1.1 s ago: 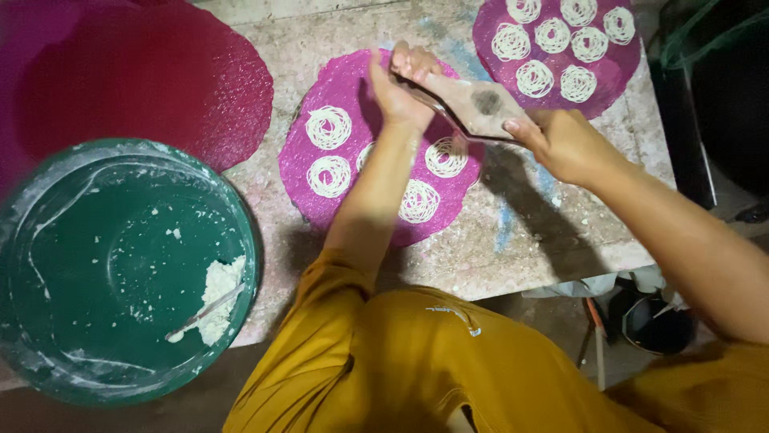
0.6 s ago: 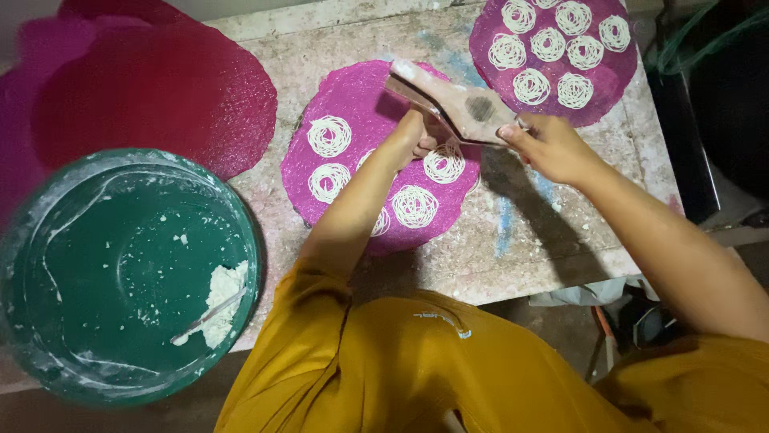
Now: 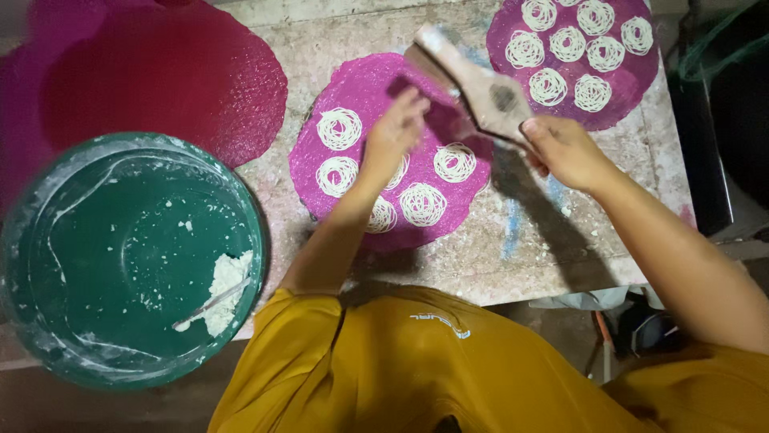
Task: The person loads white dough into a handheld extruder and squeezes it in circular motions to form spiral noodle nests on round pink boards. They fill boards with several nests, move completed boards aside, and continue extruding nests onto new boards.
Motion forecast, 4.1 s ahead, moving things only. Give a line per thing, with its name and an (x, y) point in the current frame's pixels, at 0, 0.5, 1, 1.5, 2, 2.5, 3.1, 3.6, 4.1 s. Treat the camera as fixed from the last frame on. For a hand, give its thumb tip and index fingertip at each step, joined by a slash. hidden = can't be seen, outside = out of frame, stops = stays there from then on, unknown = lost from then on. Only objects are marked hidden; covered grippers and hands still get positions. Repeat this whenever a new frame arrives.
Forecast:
wooden handheld dough extruder: (495, 102) (424, 101) (433, 95) (450, 73) (472, 53) (399, 160) (222, 396) (86, 329) (96, 334)
metal spoon: (214, 303) (214, 303) (214, 303) (214, 303) (214, 303) (214, 303) (214, 303) (214, 303) (217, 281)
left hand: (409, 115)/(413, 92) (320, 46)/(349, 69) (326, 45)/(352, 63) (375, 54)/(409, 67) (408, 88)/(401, 63) (429, 181)/(443, 126) (206, 349)/(234, 324) (146, 363)/(161, 336) (109, 316)/(73, 305)
right hand: (523, 124)/(527, 155) (457, 110)/(467, 114) (462, 98)/(478, 118) (483, 83)/(502, 106) (503, 77)/(506, 108) (466, 211)/(489, 165) (236, 401)/(277, 362) (91, 254)/(48, 256) (239, 257)/(238, 251)

